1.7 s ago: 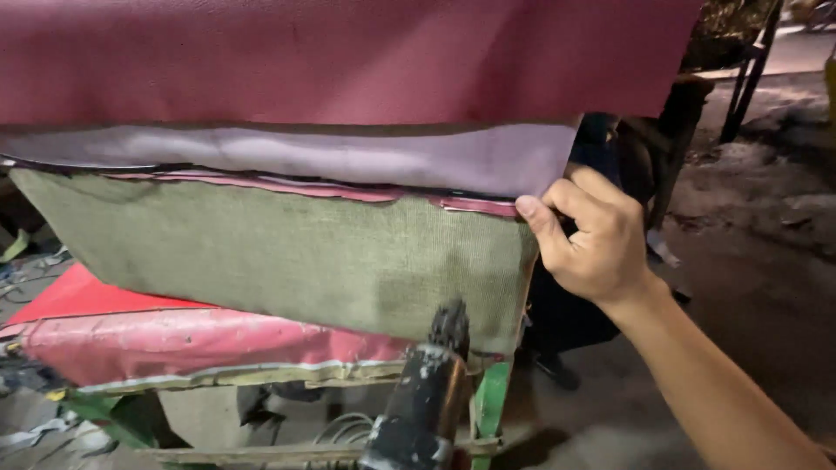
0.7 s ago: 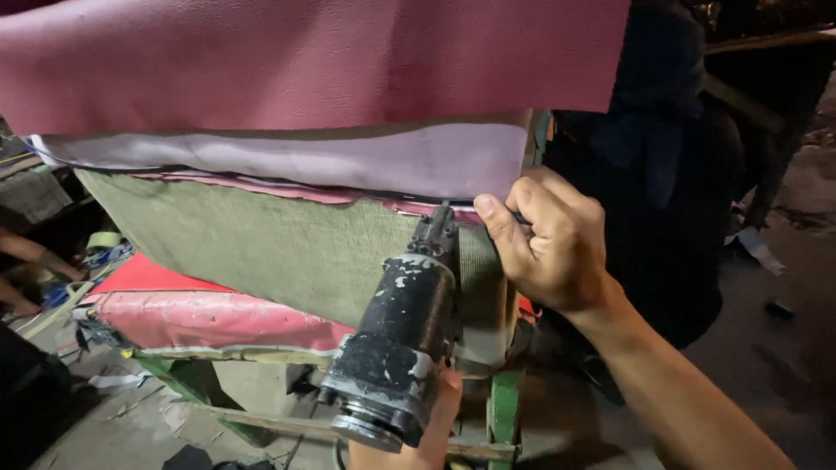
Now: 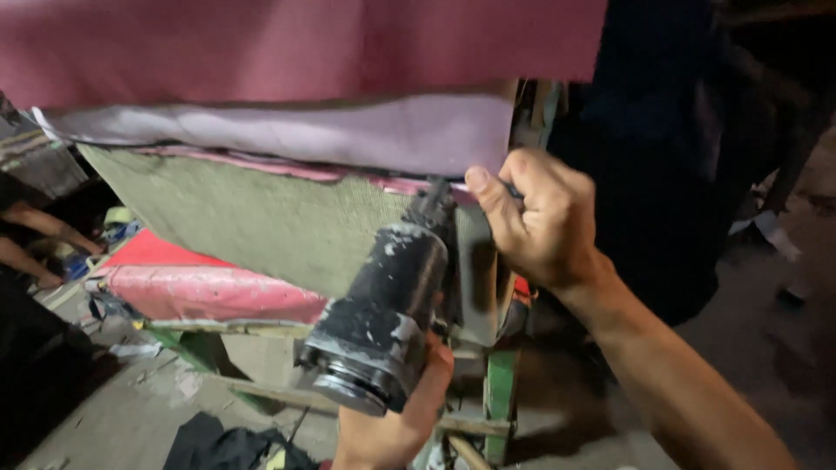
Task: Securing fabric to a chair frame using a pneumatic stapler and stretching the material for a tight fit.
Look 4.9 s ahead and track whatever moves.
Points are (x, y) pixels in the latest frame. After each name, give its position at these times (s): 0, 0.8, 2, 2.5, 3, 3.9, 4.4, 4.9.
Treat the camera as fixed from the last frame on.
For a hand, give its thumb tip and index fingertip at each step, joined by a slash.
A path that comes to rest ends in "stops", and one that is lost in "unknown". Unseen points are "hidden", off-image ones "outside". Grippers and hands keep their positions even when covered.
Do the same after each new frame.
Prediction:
black pneumatic stapler: (389, 300) (398, 311) (419, 307) (433, 305) (359, 323) (378, 290) (333, 301) (326, 281)
maroon vinyl fabric with lilac backing: (307, 94) (316, 99) (320, 114) (316, 115) (282, 119) (286, 112) (285, 114) (283, 106)
black piping cord: (274, 157) (285, 160) (297, 177) (293, 178) (267, 187) (274, 181) (277, 181) (264, 177)
left hand: (447, 348)/(445, 352) (459, 364)/(456, 360) (478, 370)/(475, 370) (483, 370)/(478, 371) (411, 377)/(414, 380) (423, 344)/(424, 352) (389, 344)/(389, 368) (376, 335)/(371, 367)
right hand: (479, 176)/(521, 211) (482, 179)/(517, 213) (493, 182)/(519, 218) (507, 179)/(520, 218) (448, 206)/(526, 156) (473, 188)/(519, 158) (446, 191)/(518, 151) (424, 186)/(515, 148)

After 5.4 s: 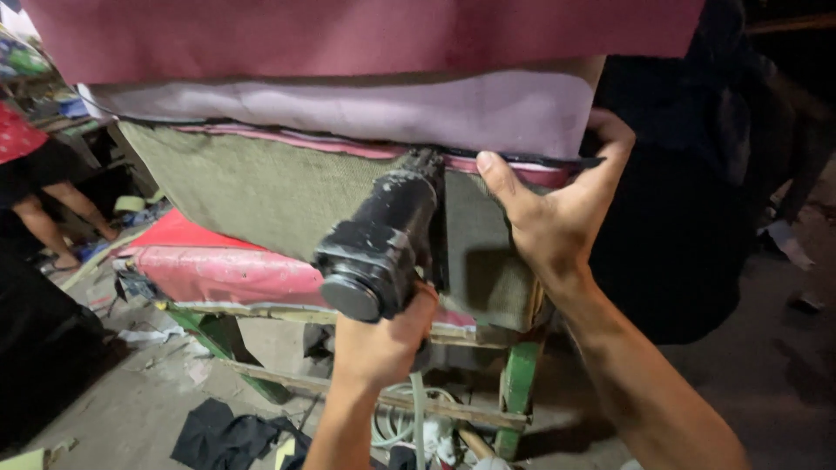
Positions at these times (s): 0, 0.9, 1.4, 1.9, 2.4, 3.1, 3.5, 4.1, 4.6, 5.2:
black pneumatic stapler: (385, 235) (395, 247) (387, 250) (394, 249) (380, 252) (422, 259) (421, 268) (437, 260) (458, 272) (472, 273)
maroon vinyl fabric with lilac backing: (366, 72) (360, 73) (362, 72) (361, 71) (362, 81) (367, 81) (380, 78) (391, 85) (389, 75) (402, 96)
black piping cord: (340, 137) (328, 137) (341, 135) (344, 139) (343, 141) (348, 145) (357, 142) (362, 144) (371, 142) (384, 156)
left hand: (425, 292)/(410, 319) (429, 296)/(422, 323) (431, 299)/(427, 330) (432, 304)/(419, 335) (432, 309)/(425, 340) (468, 314)/(481, 283) (475, 320)/(481, 299) (488, 316)/(488, 281) (512, 333)/(508, 340) (522, 331)/(508, 374)
right hand: (489, 155)/(580, 121) (497, 159)/(579, 125) (527, 161)/(580, 128) (523, 162)/(575, 131) (546, 168)/(573, 133) (528, 185)/(519, 203) (565, 169)/(550, 217) (570, 174)/(560, 195) (583, 161)/(576, 183) (603, 165)/(590, 189)

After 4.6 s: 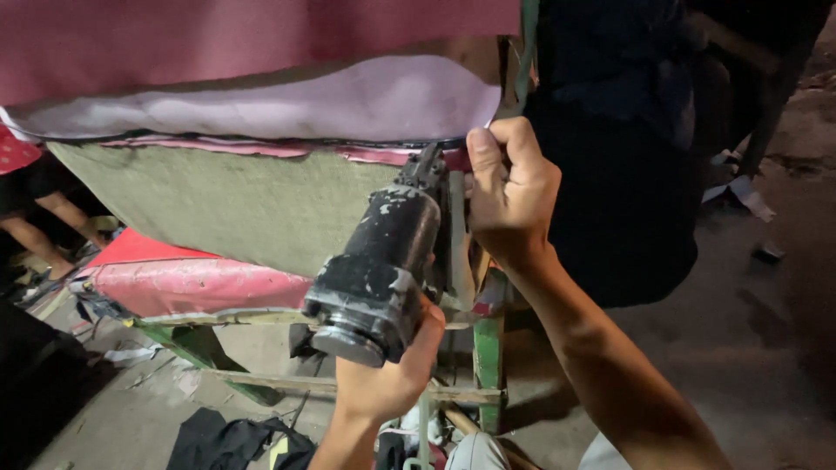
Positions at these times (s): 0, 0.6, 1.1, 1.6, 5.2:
black pneumatic stapler: (383, 258) (390, 258) (344, 367) (426, 372) (275, 216)
maroon vinyl fabric with lilac backing: (274, 72) (283, 92) (248, 87) (340, 88) hidden
black piping cord: (268, 140) (273, 145) (253, 139) (235, 142) (207, 134)
left hand: (439, 312)/(435, 319) (445, 309)/(431, 351) (394, 399)/(388, 399) (404, 403)/(411, 353) (271, 270)/(284, 226)
right hand: (480, 139)/(480, 160) (493, 141)/(489, 166) (406, 148)/(416, 116) (373, 147)/(418, 89) unknown

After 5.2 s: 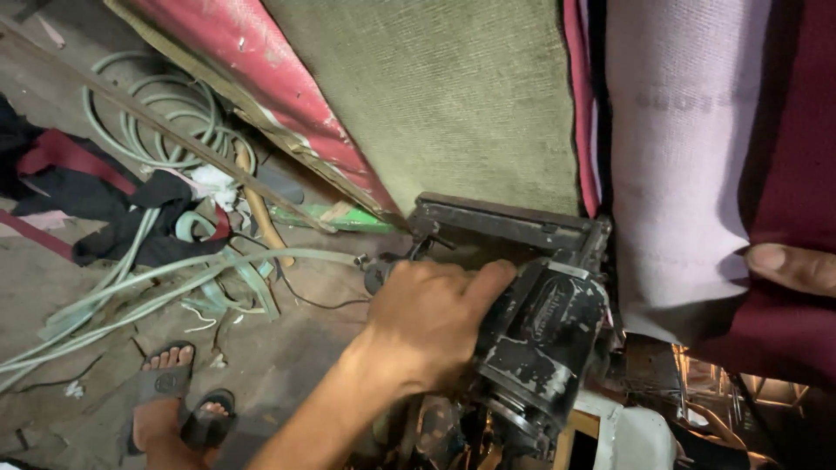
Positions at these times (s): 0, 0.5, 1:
black pneumatic stapler: (536, 313) (525, 304) (526, 333)
left hand: (461, 311)/(503, 274) (447, 310)/(500, 264) (444, 362)/(500, 284)

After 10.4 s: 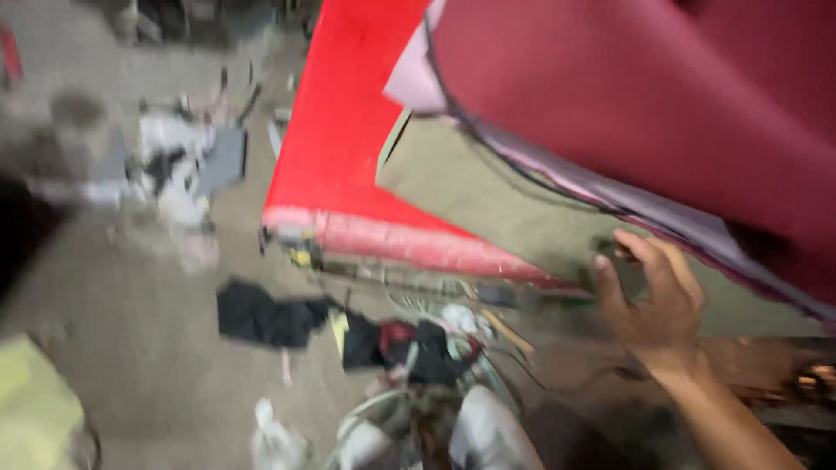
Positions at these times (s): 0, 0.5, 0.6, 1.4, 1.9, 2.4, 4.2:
maroon vinyl fabric with lilac backing: (627, 124) (627, 124) (627, 124) (703, 143) (677, 121) (683, 121) (668, 123)
black piping cord: (627, 213) (627, 213) (627, 213) (681, 232) (677, 221) (690, 229) (638, 210)
right hand: (606, 260)/(620, 236) (569, 238)/(613, 223) (568, 231)/(622, 219) (562, 237)/(611, 222) (571, 234)/(604, 225) (580, 220)/(600, 231) (487, 156)/(565, 114)

